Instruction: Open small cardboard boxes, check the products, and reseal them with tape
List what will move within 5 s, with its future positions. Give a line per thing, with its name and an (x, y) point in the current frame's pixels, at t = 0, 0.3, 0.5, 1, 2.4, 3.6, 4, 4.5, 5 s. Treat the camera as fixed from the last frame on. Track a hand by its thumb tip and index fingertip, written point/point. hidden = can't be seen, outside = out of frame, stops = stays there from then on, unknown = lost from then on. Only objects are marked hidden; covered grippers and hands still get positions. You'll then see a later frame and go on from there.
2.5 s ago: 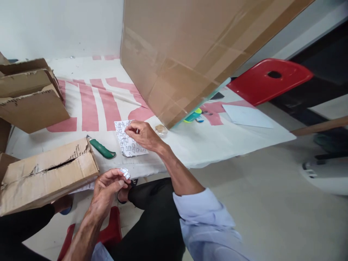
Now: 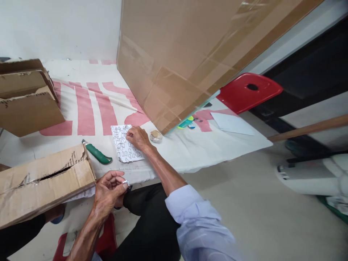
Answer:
small white paper label: (125, 182) (126, 178) (127, 176) (125, 173) (123, 127) hidden hidden hidden hidden
right hand: (129, 137)/(128, 139) (131, 134)/(129, 137) (127, 145)/(126, 148) (127, 177)/(124, 172) (123, 126)/(123, 128) (125, 123)/(124, 127) (128, 121)/(128, 125) (135, 131)/(133, 133) (96, 208)/(97, 203)

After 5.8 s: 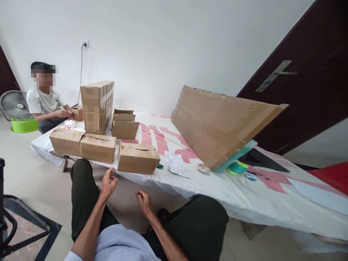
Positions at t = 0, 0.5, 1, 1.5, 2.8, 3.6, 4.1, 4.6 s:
small cardboard box: (138, 158) (138, 157) (141, 162) (139, 165) (135, 168) (139, 175) stops
green utility knife: (160, 166) (160, 166) (160, 166) (160, 166) (160, 166) (160, 166) (175, 152) (165, 156)
left hand: (116, 179)/(114, 169) (121, 175)/(120, 159) (125, 174)/(120, 157) (124, 165)/(119, 154) (127, 184)/(123, 159) (128, 193)/(122, 164) (127, 189)/(121, 162) (127, 189)/(121, 163)
right hand: (138, 194)/(136, 196) (151, 169)/(156, 162) (153, 175)/(160, 171) (153, 177)/(158, 172) (152, 183)/(155, 176) (158, 166)/(157, 167) (183, 155)/(181, 162) (173, 158)/(170, 157)

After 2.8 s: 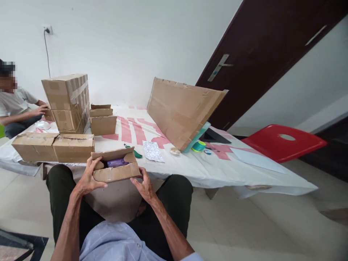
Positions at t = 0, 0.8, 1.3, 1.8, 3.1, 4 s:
small cardboard box: (115, 166) (119, 172) (118, 170) (118, 170) (117, 173) (119, 165)
green utility knife: (136, 154) (136, 154) (148, 144) (139, 149) hidden hidden
left hand: (108, 184)/(102, 158) (110, 193)/(101, 164) (109, 189)/(100, 162) (109, 189)/(100, 163) (109, 189)/(103, 165) (111, 180)/(102, 157)
right hand: (132, 177)/(134, 169) (137, 159)/(137, 159) (156, 146)/(155, 153) (146, 151)/(144, 150) (101, 158)/(102, 163) (114, 140)/(116, 145)

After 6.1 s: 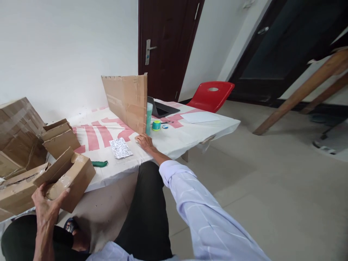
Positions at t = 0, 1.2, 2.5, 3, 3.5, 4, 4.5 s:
small cardboard box: (68, 178) (70, 184) (79, 197) (83, 207) (88, 196) (78, 188) (68, 174)
purple tissue pack: hidden hidden (79, 194) (81, 201) (88, 194) (80, 189) (73, 167)
left hand: (66, 188)/(48, 183) (67, 198)/(48, 186) (66, 227)/(55, 195) (66, 227)/(57, 198) (73, 223)/(59, 193) (68, 213)/(53, 184) (59, 185)/(48, 166)
right hand: (137, 140)/(136, 141) (137, 140)/(137, 142) (93, 194)/(86, 174) (88, 215)/(92, 221) (93, 194)/(92, 194) (79, 183)/(81, 188) (67, 156)/(78, 154)

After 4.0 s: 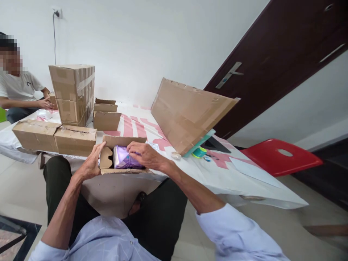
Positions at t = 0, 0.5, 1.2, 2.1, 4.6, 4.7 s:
small cardboard box: (122, 156) (114, 140) (126, 138) (126, 138) (108, 106) (108, 109)
purple tissue pack: (127, 157) (144, 137) (108, 146) (118, 150) hidden hidden
left hand: (106, 169)/(106, 141) (106, 145)/(104, 125) (101, 144)/(98, 139) (105, 147)/(105, 138) (101, 111)/(97, 104) (102, 112)/(98, 106)
right hand: (129, 153)/(127, 158) (151, 125)/(150, 129) (119, 147)/(116, 142) (124, 157)/(122, 147) unknown

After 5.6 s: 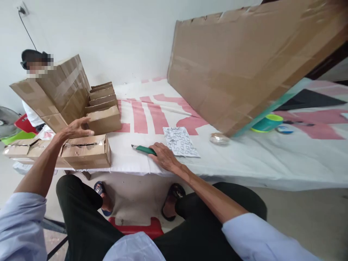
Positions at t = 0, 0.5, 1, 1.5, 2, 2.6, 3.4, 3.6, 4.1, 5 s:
small cardboard box: (87, 152) (100, 153) (111, 157) (117, 164) (124, 166) (126, 165) (120, 170) (122, 170) (121, 171) (120, 173)
green utility knife: (145, 149) (152, 155) (166, 169) hidden hidden hidden hidden hidden (156, 159) (113, 179)
right hand: (149, 155)/(148, 152) (156, 158)/(155, 155) (133, 157)/(133, 151) (133, 161)/(136, 156) (140, 161)/(144, 158) (148, 160)/(150, 156) (140, 177)/(143, 172) (146, 169)/(147, 165) (157, 162)/(155, 160) (117, 176)/(117, 174)

